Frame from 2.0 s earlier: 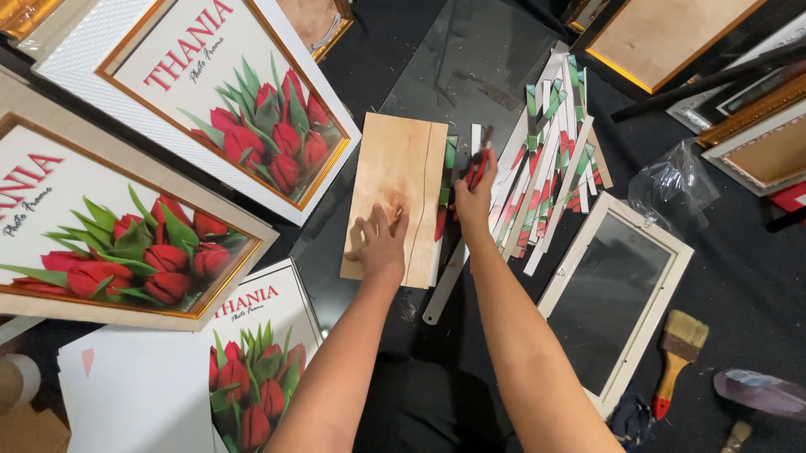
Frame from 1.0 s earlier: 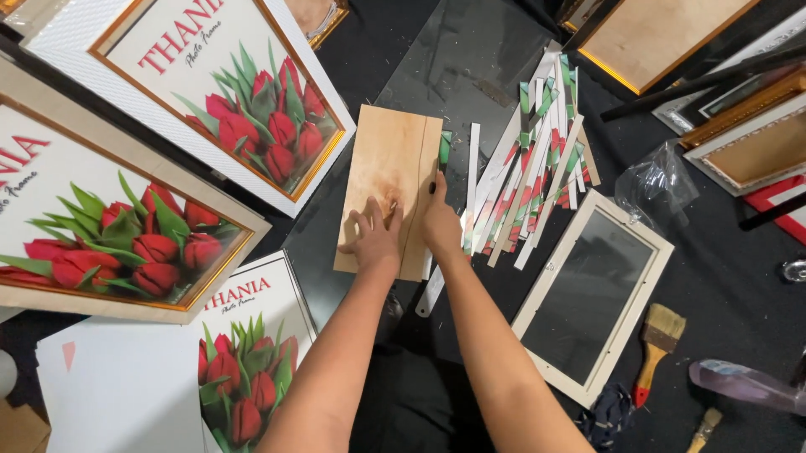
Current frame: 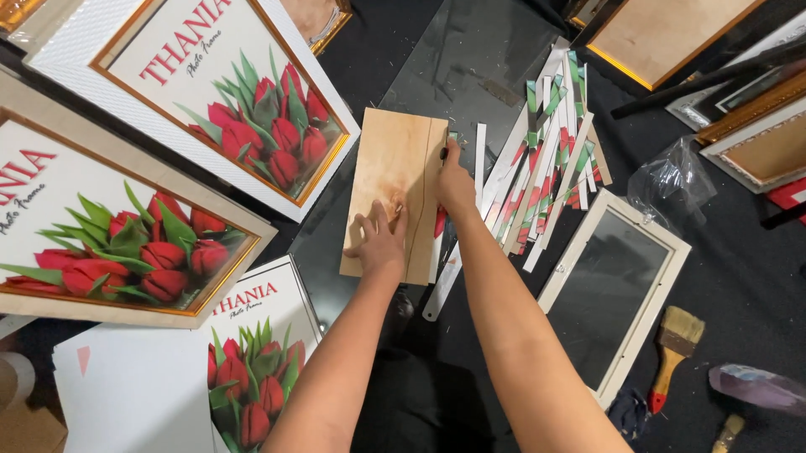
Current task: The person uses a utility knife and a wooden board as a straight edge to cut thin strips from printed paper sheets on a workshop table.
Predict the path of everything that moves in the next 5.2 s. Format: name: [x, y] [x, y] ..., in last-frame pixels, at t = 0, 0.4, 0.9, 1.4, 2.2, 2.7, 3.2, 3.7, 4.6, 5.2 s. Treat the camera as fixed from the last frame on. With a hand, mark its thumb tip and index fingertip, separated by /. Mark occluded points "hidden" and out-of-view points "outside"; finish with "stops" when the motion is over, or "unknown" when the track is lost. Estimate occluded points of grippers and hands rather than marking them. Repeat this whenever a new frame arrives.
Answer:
red utility knife: [446, 152] [438, 213] [470, 166] [462, 164] [438, 192] [456, 162] [442, 176] [474, 184] [471, 168] [453, 156]
right hand: [442, 169]/[450, 141] [435, 232]/[441, 200] [449, 183]/[480, 153] [448, 182]/[471, 147] [435, 212]/[444, 183] [450, 174]/[459, 152] [442, 189]/[446, 167] [455, 201]/[479, 175] [451, 183]/[479, 154] [452, 168]/[460, 145]

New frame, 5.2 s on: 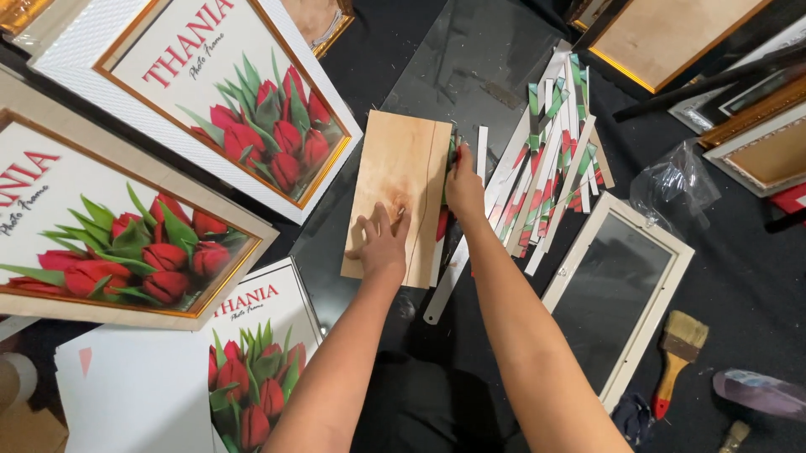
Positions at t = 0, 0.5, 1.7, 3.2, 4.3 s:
red utility knife: [455, 157] [441, 191] [445, 165] [477, 161] [459, 213]
right hand: [454, 169]/[461, 146] [439, 211]/[446, 181] [445, 181]/[452, 154] [458, 181]/[491, 148] [450, 233]/[464, 203]

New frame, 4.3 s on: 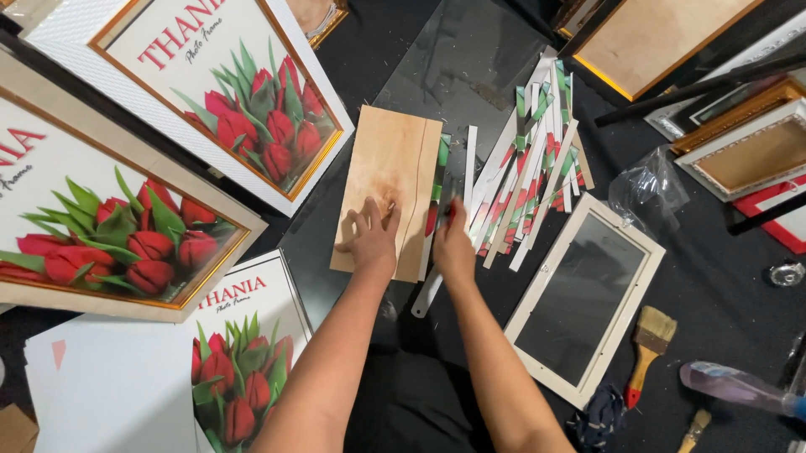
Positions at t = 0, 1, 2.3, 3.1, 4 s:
red utility knife: [450, 209] [456, 147] [446, 155] [448, 161] [462, 172]
right hand: [440, 228]/[455, 199] [447, 164]/[461, 135] [446, 172]/[454, 143] [445, 176]/[456, 149] [434, 190]/[468, 160]

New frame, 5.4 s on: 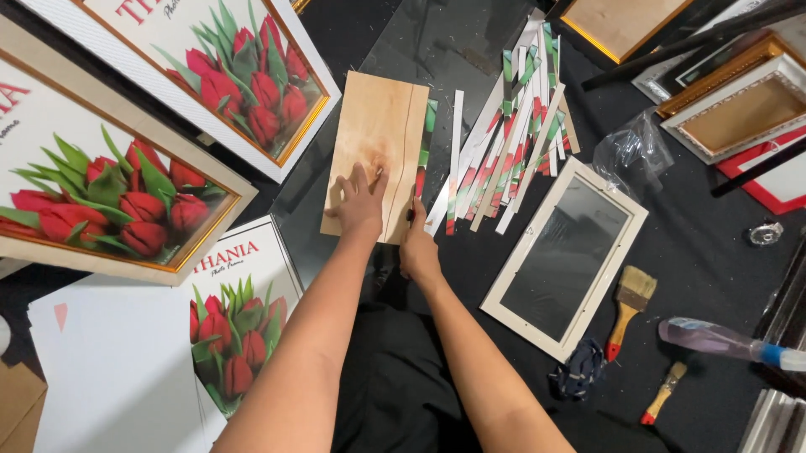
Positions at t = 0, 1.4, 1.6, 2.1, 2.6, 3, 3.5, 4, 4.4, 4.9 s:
red utility knife: [412, 216] [437, 185] [440, 182] [431, 173] [420, 183] [414, 228] [412, 246] [412, 249] [429, 220] [420, 174]
left hand: [367, 233]/[384, 174] [376, 232]/[384, 175] [377, 228]/[384, 171] [379, 217]/[385, 161] [374, 220]/[388, 160] [371, 220]/[386, 161] [375, 218]/[385, 159] stops
right hand: [411, 233]/[418, 203] [419, 208]/[451, 177] [421, 203]/[453, 177] [426, 183]/[433, 175] [418, 207]/[418, 204] [409, 253]/[413, 248] [404, 270]/[410, 269] [409, 274]/[413, 271] [420, 235]/[427, 236] [415, 194]/[419, 197]

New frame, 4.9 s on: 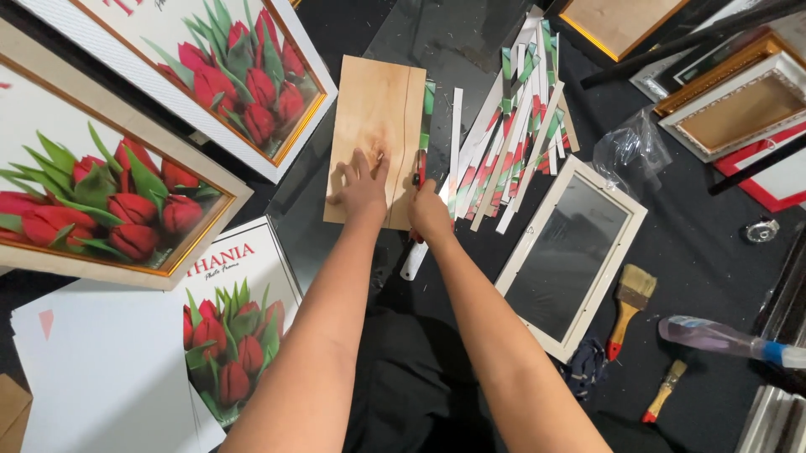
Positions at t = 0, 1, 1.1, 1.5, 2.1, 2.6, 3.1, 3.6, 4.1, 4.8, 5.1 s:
red utility knife: [421, 174] [415, 243] [415, 248] [420, 256] [422, 180] [417, 221] [415, 261] [453, 164] [446, 160] [419, 202] [415, 232]
white paper strip: [455, 156] [455, 156] [455, 156] [455, 156] [455, 156] [455, 156] [455, 156] [455, 156] [464, 129] [453, 160] [453, 160]
right hand: [416, 193]/[420, 197] [408, 267]/[414, 267] [411, 274]/[416, 272] [420, 281]/[426, 278] [413, 201]/[421, 205] [410, 244]/[422, 234] [415, 285]/[419, 280] [420, 182]/[450, 180] [438, 182]/[448, 176] [415, 224]/[416, 224] [411, 254]/[413, 254]

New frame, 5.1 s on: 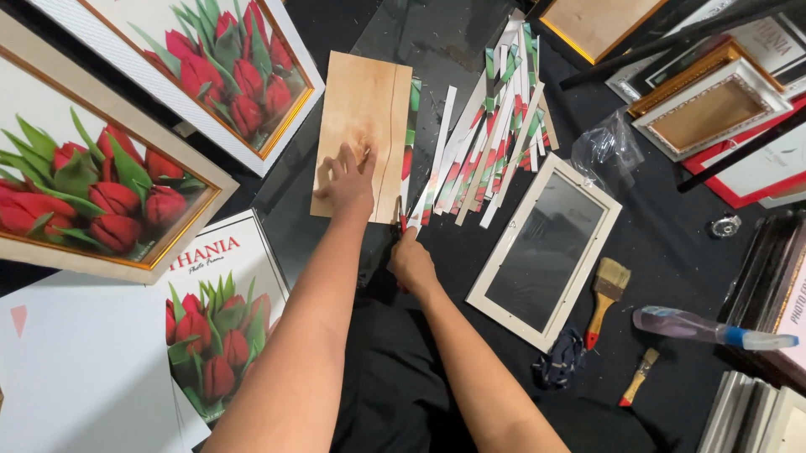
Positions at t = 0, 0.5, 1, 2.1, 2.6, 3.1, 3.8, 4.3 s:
red utility knife: [402, 224] [405, 249] [406, 190] [437, 189] [428, 157] [419, 182] [452, 227] [451, 223]
wooden board: [363, 137] [363, 137] [363, 137] [363, 137] [363, 137] [363, 137] [366, 139] [377, 144]
left hand: [355, 209]/[372, 154] [356, 209]/[372, 155] [357, 204]/[373, 155] [356, 209]/[371, 156] [355, 203]/[374, 156] [355, 205]/[372, 155] [370, 213]/[338, 161] [377, 222]/[338, 173]
right hand: [398, 245]/[400, 246] [405, 269]/[412, 269] [398, 210]/[404, 213] [420, 204]/[432, 204] [415, 169]/[430, 169] [412, 199]/[418, 201] [416, 209]/[421, 194] [397, 191]/[399, 192]

